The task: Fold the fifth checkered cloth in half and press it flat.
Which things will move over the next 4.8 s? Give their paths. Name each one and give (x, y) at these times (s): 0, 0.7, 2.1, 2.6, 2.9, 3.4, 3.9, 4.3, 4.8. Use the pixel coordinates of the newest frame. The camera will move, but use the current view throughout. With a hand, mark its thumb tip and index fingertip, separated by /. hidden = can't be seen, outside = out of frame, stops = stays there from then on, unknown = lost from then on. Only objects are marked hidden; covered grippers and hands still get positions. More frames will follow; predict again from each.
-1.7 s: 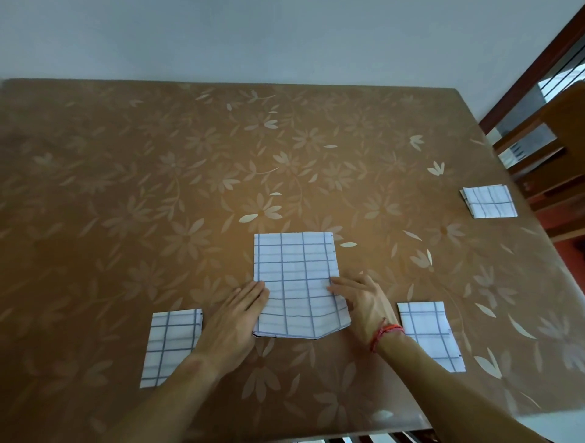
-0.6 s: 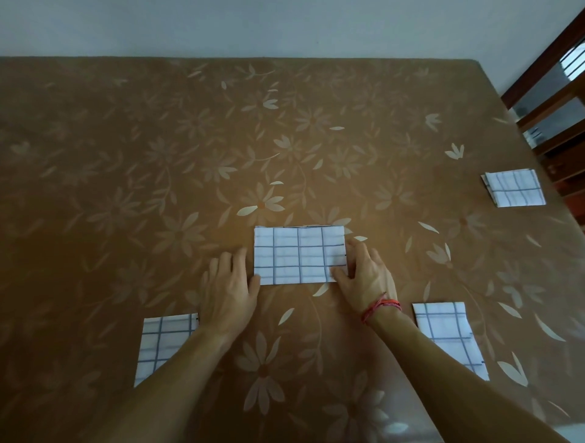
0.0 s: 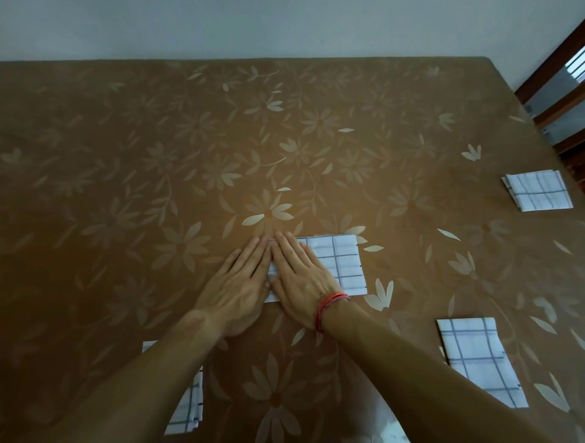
white checkered cloth: (320, 266) (305, 267) (311, 267) (315, 261) (317, 268) (313, 284) (309, 300) (305, 285) (303, 277)
left hand: (267, 277)/(268, 244) (268, 285)/(270, 238) (270, 278)/(267, 236) (277, 274)/(276, 235) (299, 321)/(299, 272) (282, 326)/(286, 300) (280, 338)/(283, 313) (276, 310)/(275, 294) (274, 292)/(268, 270)
right hand: (273, 273)/(278, 244) (335, 282)/(340, 238) (329, 251)/(334, 234) (347, 247)/(346, 253) (353, 278)/(352, 283) (368, 304)/(356, 300) (340, 337)/(334, 301) (332, 307)/(334, 289) (325, 285)/(329, 256)

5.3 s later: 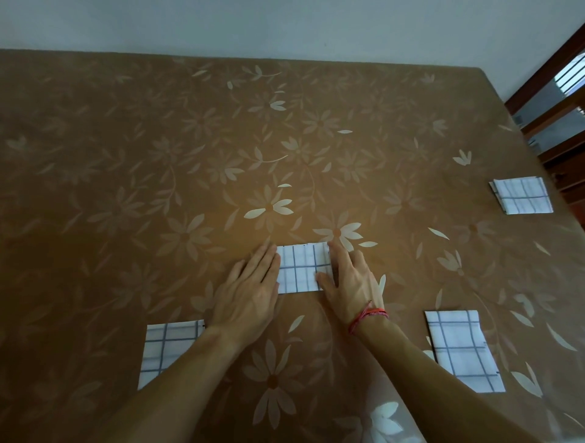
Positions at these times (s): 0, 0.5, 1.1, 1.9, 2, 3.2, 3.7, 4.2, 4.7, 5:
white checkered cloth: (302, 268) (311, 260) (298, 268) (301, 268) (301, 268) (296, 252) (131, 402) hidden hidden hidden
left hand: (275, 280)/(273, 255) (276, 283)/(271, 251) (280, 284)/(271, 253) (272, 269)/(281, 239) (272, 270)/(278, 243) (248, 239)/(243, 223) (13, 410)/(22, 401) unknown
right hand: (320, 271)/(329, 244) (281, 276)/(278, 245) (323, 274)/(321, 242) (316, 274)/(307, 234) (317, 274)/(307, 237) (322, 238)/(329, 261) (201, 388)/(191, 389) unknown

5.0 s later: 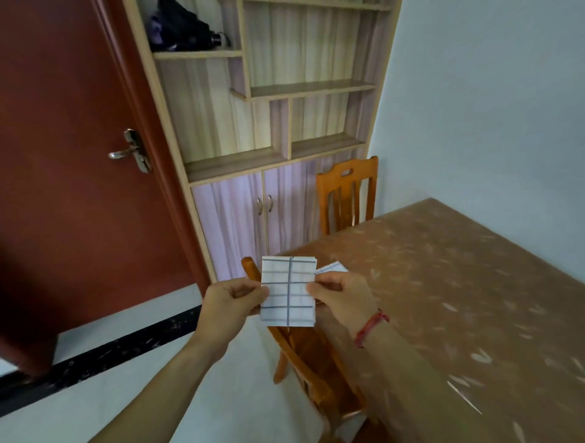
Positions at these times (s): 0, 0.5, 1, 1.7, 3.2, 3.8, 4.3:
white checkered cloth: (289, 291) (204, 250) (185, 207) (233, 170) (353, 178) (393, 204) (417, 222)
left hand: (266, 289)/(270, 291) (185, 251)/(186, 254) (169, 211)/(173, 213) (220, 173)/(224, 174) (346, 174)/(350, 175) (384, 198)/(387, 199) (408, 214)/(409, 213)
right hand: (309, 287)/(309, 284) (219, 245)/(217, 243) (198, 205)/(196, 202) (243, 171)/(242, 171) (367, 181)/(365, 179) (404, 208)/(402, 207) (428, 229)/(428, 230)

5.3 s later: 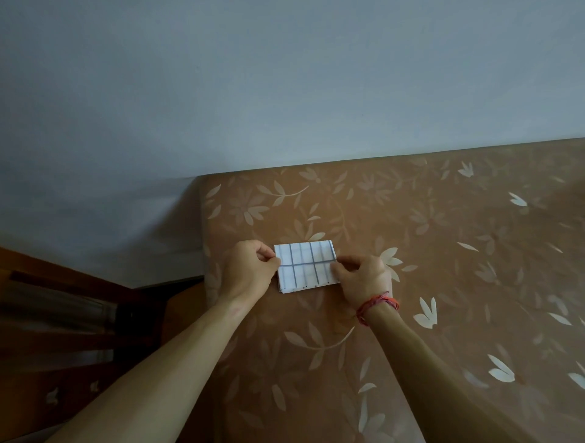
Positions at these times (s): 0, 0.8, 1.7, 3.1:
white checkered cloth: (306, 266) (317, 260) (306, 267) (304, 266)
left hand: (276, 256)/(275, 256) (281, 275)/(287, 248) (284, 279)/(283, 250) (268, 256)/(277, 249)
right hand: (336, 261)/(334, 255) (291, 277)/(289, 245) (310, 296)/(329, 268) (337, 232)/(323, 255)

